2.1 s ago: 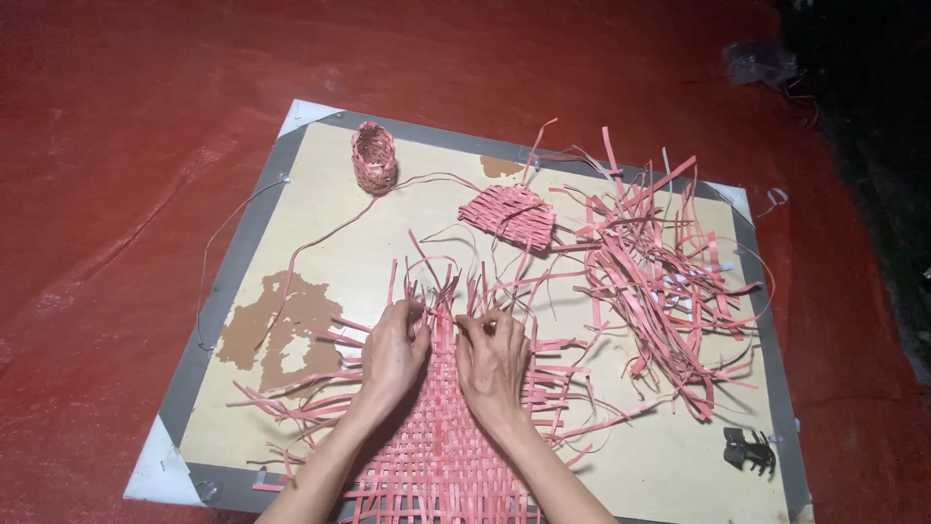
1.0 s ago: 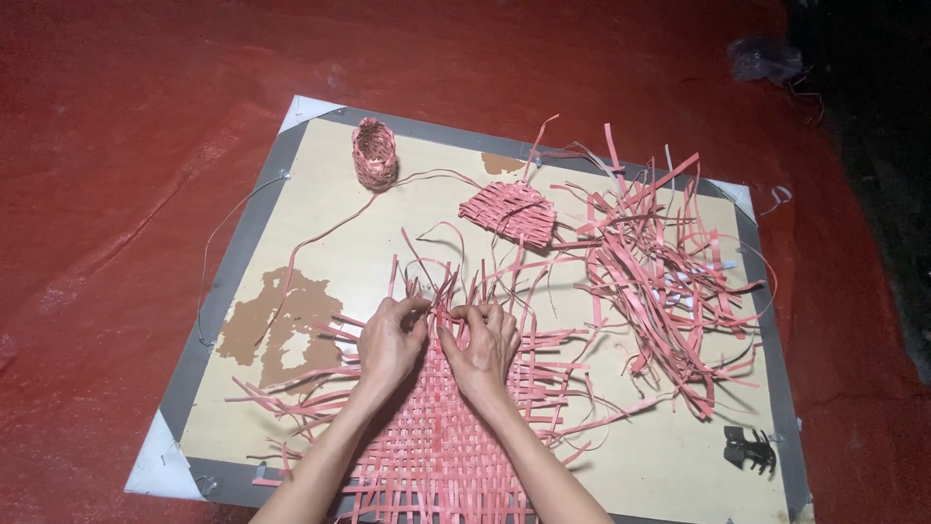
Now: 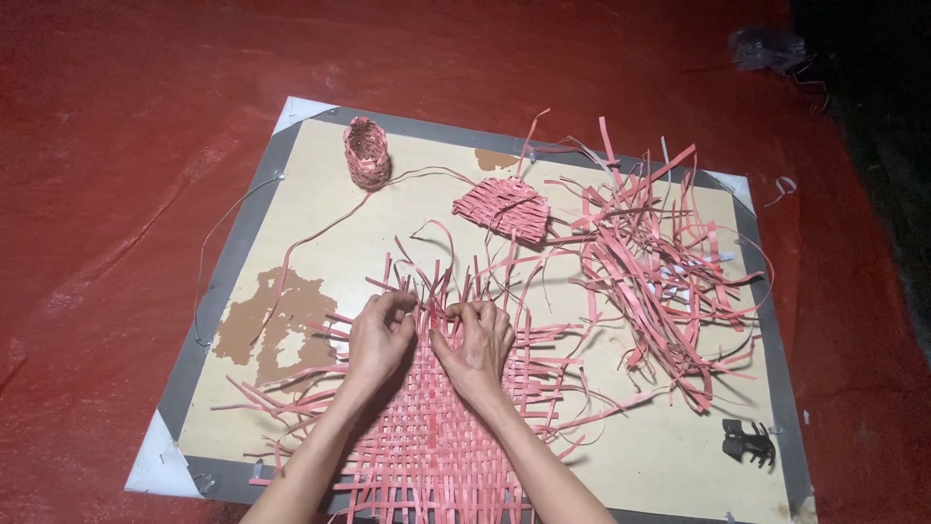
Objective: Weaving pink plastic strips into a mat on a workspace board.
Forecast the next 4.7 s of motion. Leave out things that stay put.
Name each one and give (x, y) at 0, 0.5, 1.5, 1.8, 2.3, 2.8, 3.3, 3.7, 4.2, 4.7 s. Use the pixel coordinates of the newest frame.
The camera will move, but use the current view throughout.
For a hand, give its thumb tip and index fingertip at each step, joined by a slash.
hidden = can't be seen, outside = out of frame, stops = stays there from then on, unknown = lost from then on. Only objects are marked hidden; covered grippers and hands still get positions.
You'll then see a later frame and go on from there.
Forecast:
right hand: (433, 337)/(450, 322) (434, 338)/(450, 323) (436, 337)/(449, 319) (437, 336)/(447, 321) (436, 338)/(446, 319) (439, 332)/(447, 320) (443, 333)/(448, 319) (453, 342)/(451, 320) stops

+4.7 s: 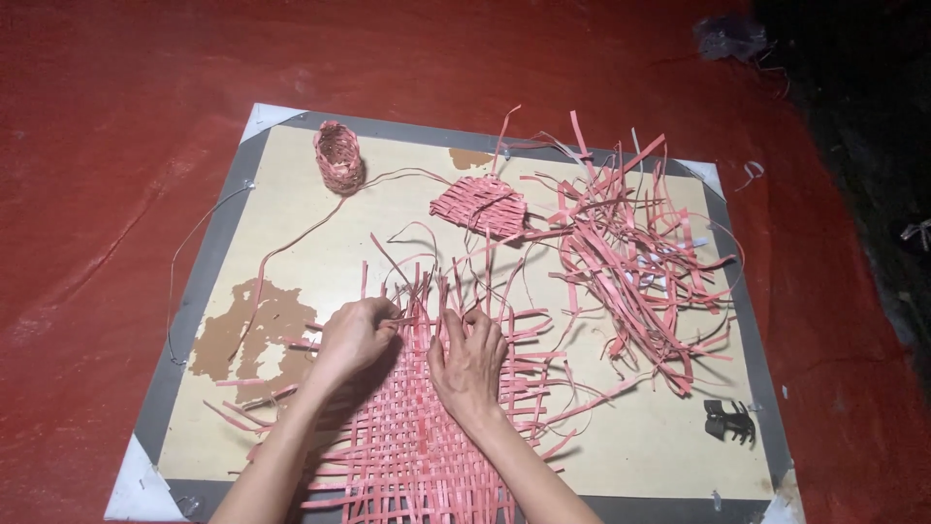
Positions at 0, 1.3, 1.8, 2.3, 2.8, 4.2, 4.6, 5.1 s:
pink woven plastic mat: (425, 428) (418, 416) (418, 417) (420, 418) (420, 426) (420, 447) (425, 438) (424, 420)
left hand: (390, 330)/(400, 325) (380, 329)/(394, 323) (389, 332)/(397, 332) (399, 343)/(397, 332) (379, 364)/(383, 305) outside/(415, 512) outside (341, 522)/outside
right hand: (440, 343)/(447, 315) (438, 335)/(440, 314) (439, 339)/(442, 331) (440, 340)/(443, 333) (462, 353)/(447, 321) (460, 456)/(477, 393) (362, 418)/(344, 382) (347, 410)/(336, 368)

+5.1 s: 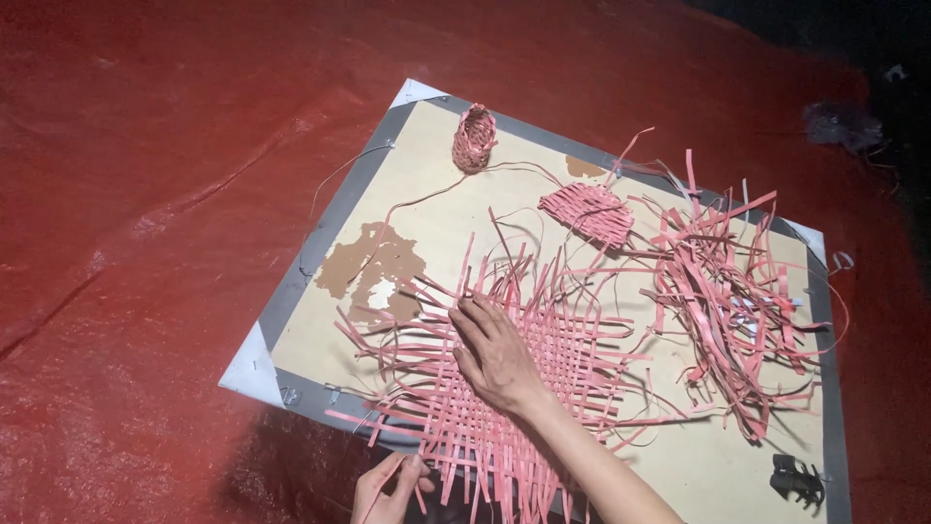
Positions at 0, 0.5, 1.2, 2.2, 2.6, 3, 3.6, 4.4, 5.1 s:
pink woven plastic mat: (512, 381) (515, 375) (522, 373) (525, 369) (522, 379) (514, 377) (513, 369) (520, 370) (525, 365)
left hand: (413, 452)/(427, 475) (422, 460)/(425, 474) (439, 452)/(429, 439) (463, 425)/(436, 393) (469, 466)/(460, 424) (399, 442)/(418, 423) (466, 290)/(448, 285) (479, 296)/(462, 285) (492, 284)/(486, 263)
right hand: (452, 349)/(450, 310) (458, 341)/(454, 307) (438, 362)/(451, 319) (444, 360)/(454, 308) (481, 332)/(459, 305) (470, 310)/(459, 293) (527, 358)/(519, 348) (517, 372)/(521, 340) (458, 368)/(468, 375)

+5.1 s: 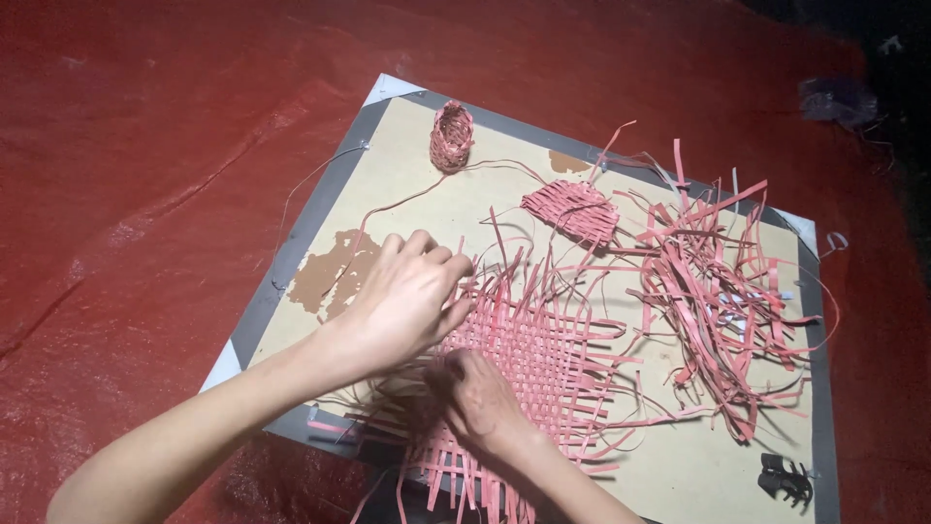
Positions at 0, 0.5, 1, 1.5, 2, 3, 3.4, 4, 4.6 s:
left hand: (467, 300)/(461, 278) (356, 519)/(357, 511) (369, 508)/(365, 488) (433, 458)/(432, 439) (430, 454)/(432, 442) (443, 453)/(432, 449) (441, 451)/(433, 449) (440, 447)/(430, 450) (451, 461)/(438, 438)
right hand: (437, 384)/(449, 391) (438, 443)/(432, 412) (470, 477)/(469, 417) (478, 471)/(474, 415) (480, 472)/(476, 409) (480, 464)/(479, 413) (482, 463)/(480, 416) (554, 469)/(548, 422) (557, 484)/(548, 438)

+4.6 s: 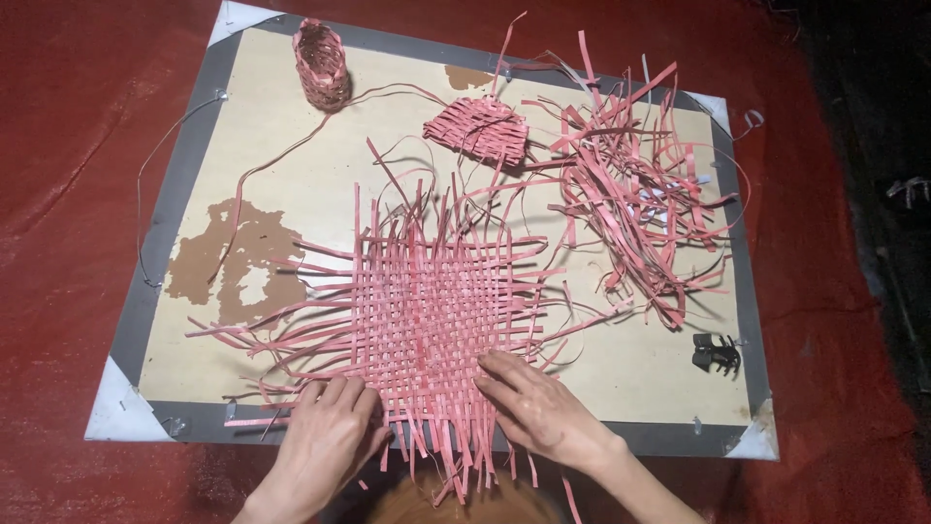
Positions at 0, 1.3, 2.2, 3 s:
left hand: (387, 423)/(369, 404) (431, 416)/(440, 412) (432, 408)/(459, 379) (438, 411)/(456, 387)
right hand: (493, 419)/(475, 379) (492, 416)/(472, 385) (544, 386)/(538, 361) (529, 346)/(529, 316)

